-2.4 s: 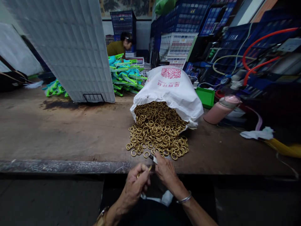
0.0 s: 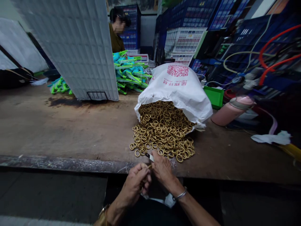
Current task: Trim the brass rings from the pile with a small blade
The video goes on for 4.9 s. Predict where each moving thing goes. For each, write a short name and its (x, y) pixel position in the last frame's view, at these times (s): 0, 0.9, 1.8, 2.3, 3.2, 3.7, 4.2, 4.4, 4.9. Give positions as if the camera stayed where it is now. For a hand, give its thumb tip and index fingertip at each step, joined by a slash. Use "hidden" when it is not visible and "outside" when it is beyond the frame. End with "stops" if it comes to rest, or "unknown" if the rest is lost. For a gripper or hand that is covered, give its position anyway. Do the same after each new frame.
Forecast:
small white-handled blade: (150, 157) (162, 154) (157, 159) (154, 165) (144, 152) (156, 156) (160, 161) (159, 161) (155, 165)
brass ring: hidden hidden hidden hidden hidden (149, 157) (151, 164) stops
left hand: (148, 168)/(149, 175) (146, 159)/(146, 158) (150, 162)/(150, 167) (149, 162)/(148, 168) (154, 180)/(155, 180) (154, 179)/(152, 180) (151, 165)/(153, 170) (152, 164)/(152, 170) (150, 160)/(149, 166)
right hand: (155, 161)/(151, 157) (152, 153)/(153, 157) (151, 157)/(153, 164) (156, 166)/(151, 166) (147, 154)/(146, 150) (151, 154)/(151, 156) (152, 159)/(153, 162) (152, 158)/(154, 164) (156, 167)/(153, 168)

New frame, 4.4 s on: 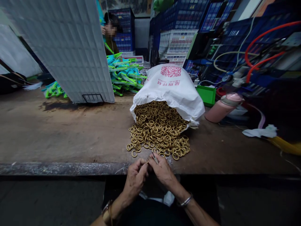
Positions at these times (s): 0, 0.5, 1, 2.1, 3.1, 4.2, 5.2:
small white-handled blade: (156, 159) (152, 164) (151, 157) (151, 146) (159, 154) (150, 147) (157, 150)
brass ring: (147, 163) (146, 161) (149, 168) hidden hidden hidden hidden
brass ring: hidden hidden hidden (145, 147) (150, 159) (143, 166) hidden
left hand: (148, 163)/(149, 169) (146, 160)/(146, 165) (147, 168)/(149, 176) (141, 154)/(140, 151) (149, 158)/(149, 166) (142, 161)/(145, 166) (146, 153)/(147, 155)
right hand: (149, 157)/(151, 163) (153, 166)/(150, 167) (156, 161)/(152, 157) (149, 148)/(149, 149) (152, 154)/(153, 161) (155, 150)/(153, 147) (147, 152)/(151, 157)

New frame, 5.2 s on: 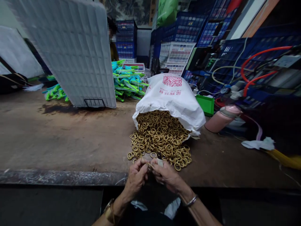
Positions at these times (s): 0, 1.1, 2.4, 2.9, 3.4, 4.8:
small white-handled blade: (160, 161) (157, 175) (150, 155) (154, 157) (159, 160) (166, 167)
brass ring: (150, 166) (151, 174) hidden hidden hidden hidden
left hand: (149, 163)/(150, 165) (150, 173)/(149, 177) unknown
right hand: (151, 163)/(154, 168) (156, 174)/(154, 178) (157, 160)/(153, 150) unknown

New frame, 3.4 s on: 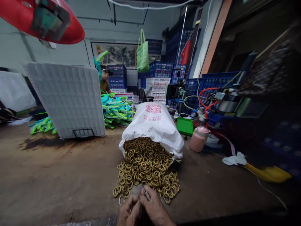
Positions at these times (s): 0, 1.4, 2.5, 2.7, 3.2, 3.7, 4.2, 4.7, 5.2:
small white-handled blade: (146, 193) (154, 202) (145, 195) (152, 189) (152, 191) (149, 195) (147, 196) (144, 209) (145, 195)
brass ring: hidden hidden (139, 192) (139, 192) (142, 203) (139, 204) (139, 203) (137, 204) (133, 208)
right hand: (140, 196)/(141, 199) (156, 201)/(152, 197) (150, 196)/(146, 194) (146, 189)/(148, 196) (143, 198)/(147, 202) (140, 197)/(144, 203) (139, 198)/(142, 207) (147, 213)/(141, 213) (149, 198)/(146, 196)

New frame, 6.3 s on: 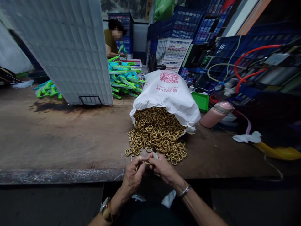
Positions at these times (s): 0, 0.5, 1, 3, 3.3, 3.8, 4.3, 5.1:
small white-handled blade: (156, 156) (154, 158) (150, 164) hidden (159, 163) (155, 172) (156, 169) (151, 150)
brass ring: hidden hidden hidden (148, 164) (150, 166) (151, 171) (155, 178) hidden
left hand: (147, 164)/(148, 161) (146, 162)/(145, 169) (146, 162)/(144, 167) (149, 165)/(150, 169) (150, 167)/(149, 174) (153, 170)/(151, 175) (156, 181)/(153, 188) (140, 174)/(141, 171)
right hand: (147, 159)/(148, 160) (148, 157)/(149, 164) (155, 167)/(149, 163) unknown

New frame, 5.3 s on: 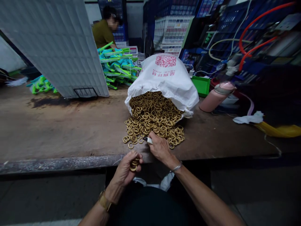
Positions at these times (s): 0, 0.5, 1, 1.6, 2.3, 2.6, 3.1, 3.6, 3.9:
small white-handled blade: (149, 140) (156, 151) (157, 151) (151, 157) (159, 147) (155, 147) (165, 145) stops
brass ring: hidden (146, 152) (148, 154) (146, 155) (151, 172) hidden hidden hidden hidden
bunch of brass rings: (135, 164) hidden hidden hidden (143, 186) (149, 183) (157, 178) hidden hidden
left hand: (138, 152)/(138, 155) (146, 152)/(145, 156) (149, 154)/(148, 161) (146, 154)/(145, 159) (152, 170)/(152, 175) (146, 166)/(148, 165) (156, 167)/(156, 174) (157, 174)/(159, 173) (156, 165)/(156, 166)
right hand: (152, 142)/(149, 140) (148, 149)/(149, 153) (150, 150)/(151, 155) (153, 159)/(148, 159) (163, 151)/(158, 148) (160, 148)/(156, 145) (158, 143)/(157, 146) stops

